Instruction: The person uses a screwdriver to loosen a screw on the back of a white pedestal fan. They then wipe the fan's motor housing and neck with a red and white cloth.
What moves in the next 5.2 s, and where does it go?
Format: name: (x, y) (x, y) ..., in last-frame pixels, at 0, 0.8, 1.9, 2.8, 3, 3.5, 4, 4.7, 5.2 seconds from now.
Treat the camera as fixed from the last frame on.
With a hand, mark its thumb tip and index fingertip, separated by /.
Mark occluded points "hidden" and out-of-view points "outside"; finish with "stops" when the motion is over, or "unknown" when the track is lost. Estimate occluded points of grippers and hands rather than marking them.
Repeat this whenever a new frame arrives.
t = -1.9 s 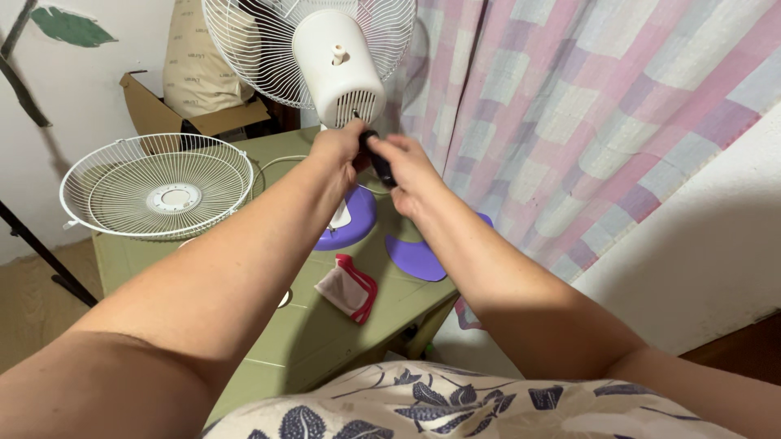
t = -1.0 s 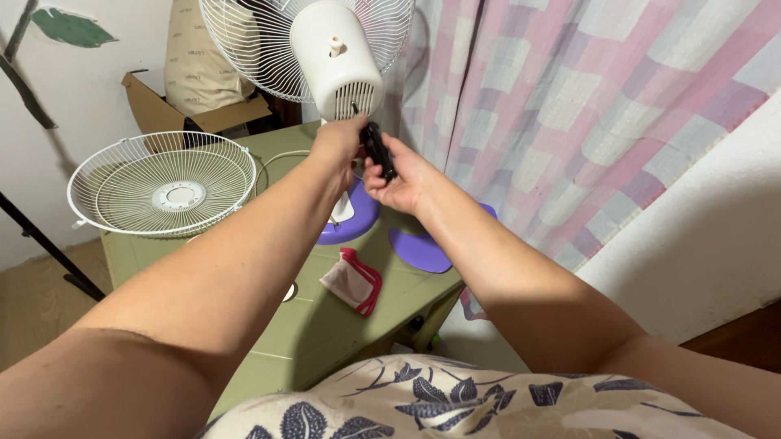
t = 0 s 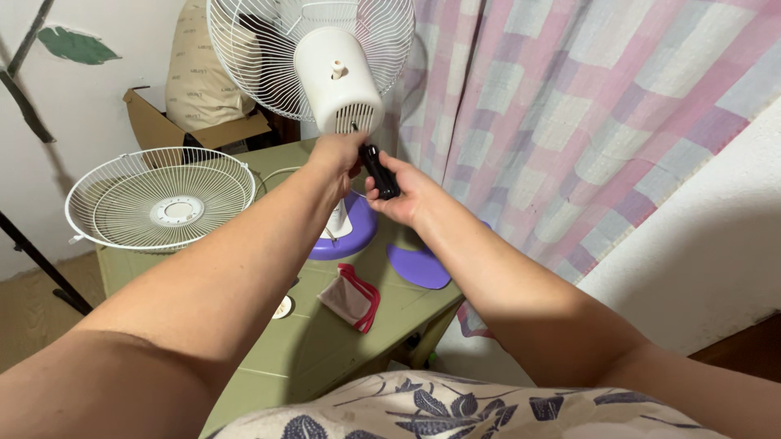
black multi-bit screwdriver: (377, 168) (371, 169) (370, 167) (373, 164) (372, 167) (378, 163) (387, 158) (381, 150) (389, 166)
left hand: (366, 133)/(366, 146) (371, 132)/(370, 139) (357, 131)/(362, 141) (355, 132)/(349, 123) (357, 131)/(353, 123) (354, 131)/(358, 122) (356, 132)/(359, 122) (359, 132)/(365, 124) (359, 131)/(365, 125)
right hand: (382, 152)/(373, 161) (390, 141)/(367, 166) (383, 147)/(359, 169) (365, 149)/(368, 159) (366, 156)/(362, 159) (379, 157)/(372, 167) (385, 151)/(378, 155) (382, 157)/(380, 163) (387, 148)/(380, 162)

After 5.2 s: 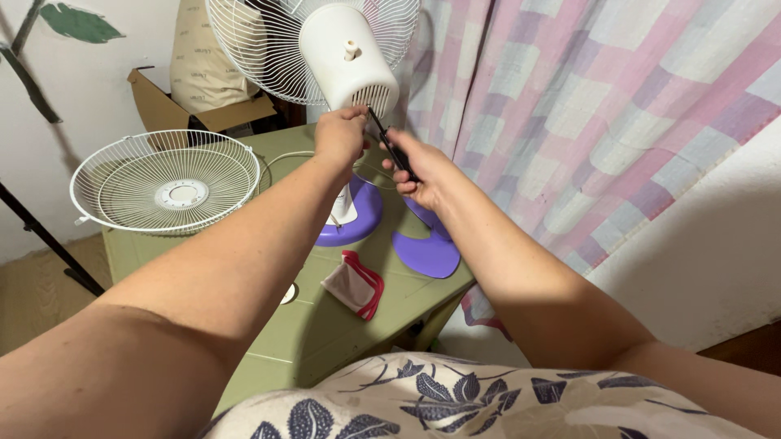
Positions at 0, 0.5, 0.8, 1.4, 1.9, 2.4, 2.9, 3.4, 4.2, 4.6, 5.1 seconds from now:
black multi-bit screwdriver: (395, 152) (396, 151) (393, 151) (394, 150) (393, 155) (391, 153) (391, 150) (384, 126) (379, 144) (389, 137) (377, 161)
right hand: (394, 133)/(386, 149) (381, 146)/(387, 142) (392, 138)/(386, 146) (389, 134)/(385, 144) (380, 132)/(378, 147) (383, 141)/(381, 151) (384, 145)/(383, 148) (387, 136)/(388, 124) (368, 155)/(379, 143) (383, 150)/(386, 142) (377, 144)/(379, 160)

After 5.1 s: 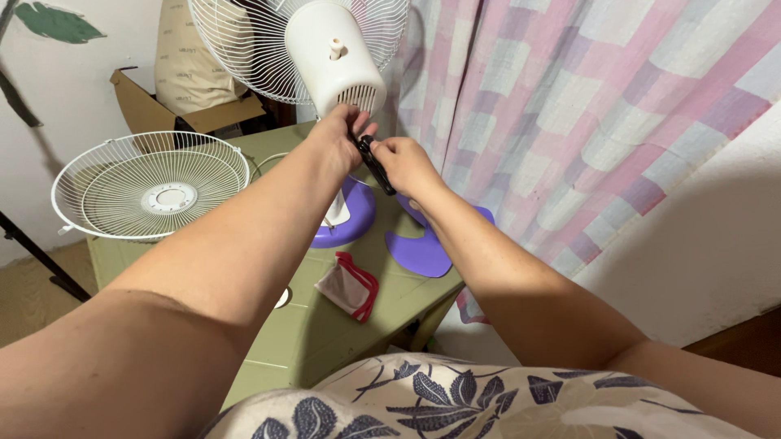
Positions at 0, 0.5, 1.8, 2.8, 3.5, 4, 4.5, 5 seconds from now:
black multi-bit screwdriver: (373, 162) (404, 167) (416, 141) (433, 150) (432, 147) (421, 147) (416, 148) (384, 185)
small metal screw: hidden hidden (341, 107) (330, 101) (336, 109) (336, 110) (344, 113) (316, 170)
left hand: (355, 109)/(358, 112) (350, 106)/(362, 112) (334, 113)/(354, 110) (327, 105)/(342, 108) (331, 112)/(343, 114) (332, 109)/(338, 113) (353, 115)/(351, 125) (304, 172)/(306, 175)
right hand: (373, 146)/(375, 162) (411, 152)/(404, 159) (419, 134)/(413, 142) (413, 135)/(406, 142) (411, 140)/(406, 148) (406, 143)/(401, 150) (404, 145)/(398, 150) (380, 184)/(372, 192)

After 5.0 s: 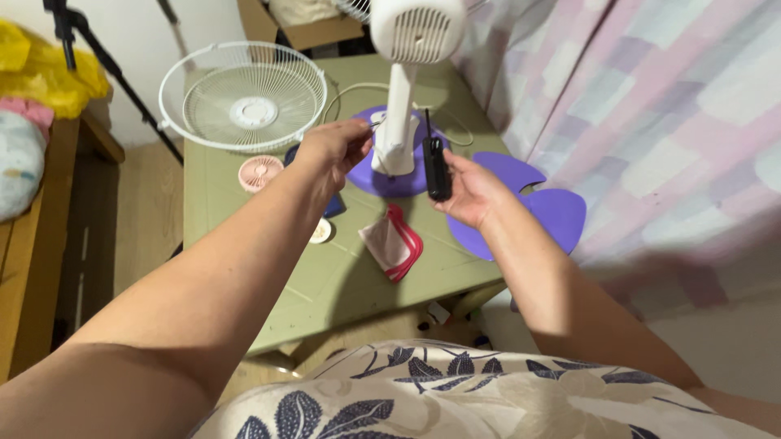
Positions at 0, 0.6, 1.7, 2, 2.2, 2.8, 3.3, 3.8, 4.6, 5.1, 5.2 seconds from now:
black multi-bit screwdriver: (436, 165) (364, 237) (360, 255) stops
red and white cloth: (392, 243) (392, 243) (430, 214) (509, 19) outside outside (521, 11) outside (530, 8) (458, 118) (491, 105)
white pedestal fan with purple base: (412, 34) (412, 34) (426, 19) outside outside outside outside outside outside outside outside
left hand: (361, 125)/(364, 128) (351, 229)/(349, 231) (377, 7)/(391, 38) outside/(435, 24) outside outside outside/(418, 4) outside outside/(400, 16) outside/(399, 17) outside/(444, 11)
right hand: (444, 150)/(433, 157) (371, 234)/(368, 228) (442, 187)/(437, 195) (518, 18)/outside outside outside (507, 14)/(491, 0) (493, 7)/outside (451, 33)/(504, 2) (513, 47)/(459, 50) (516, 36)/(476, 38)

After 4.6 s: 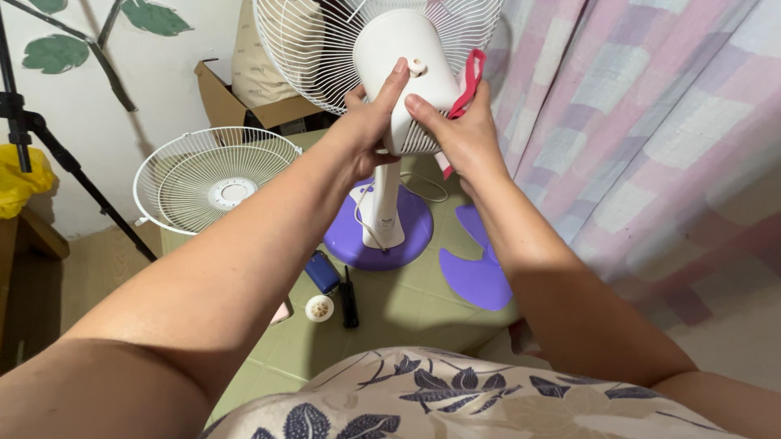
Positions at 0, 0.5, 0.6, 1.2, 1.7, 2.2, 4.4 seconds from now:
red and white cloth: (466, 98) (419, 177) (443, 165) (437, 72) (446, 115) (451, 51) hidden
left hand: (403, 63)/(368, 88) (395, 63)/(368, 90) (386, 56)/(405, 84) (369, 68)/(377, 85) (360, 34)/(385, 82) (368, 32)/(393, 70) (401, 31)/(418, 64)
right hand: (412, 104)/(454, 76) (466, 110)/(421, 114) (467, 102)/(435, 104) (431, 50)/(431, 41) (416, 78)/(435, 76) (428, 49)/(446, 27) outside

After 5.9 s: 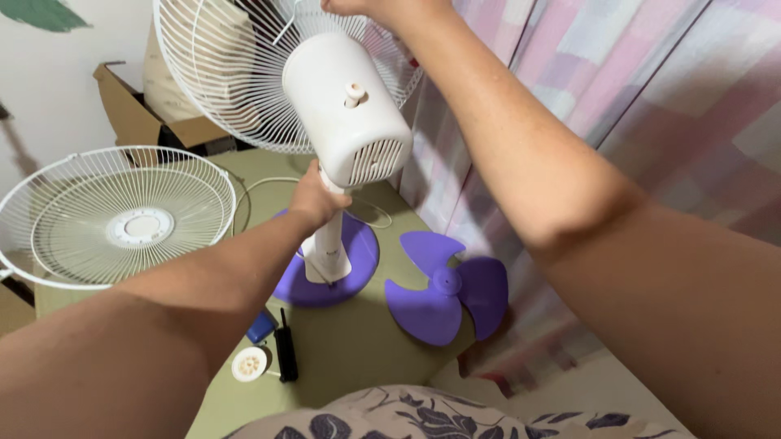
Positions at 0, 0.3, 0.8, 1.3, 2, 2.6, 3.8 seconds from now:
red and white cloth: (406, 55) (380, 32) (376, 21) (431, 154) (435, 89) (449, 78) (463, 97)
white pedestal fan with purple base: (348, 110) (339, 108) (339, 95) (349, 101) (353, 94) (363, 92) (395, 89)
left hand: (349, 201)/(327, 167) (346, 202)/(324, 168) (346, 202)/(325, 170) (318, 155)/(324, 136) (303, 83)/(245, 64) (269, 45)/outside (305, 60)/(252, 5)
right hand: (333, 6)/outside (317, 8)/outside (312, 4)/outside (391, 67)/(421, 33) (347, 134)/(423, 63) (366, 131)/(432, 58) (438, 119)/(451, 43)

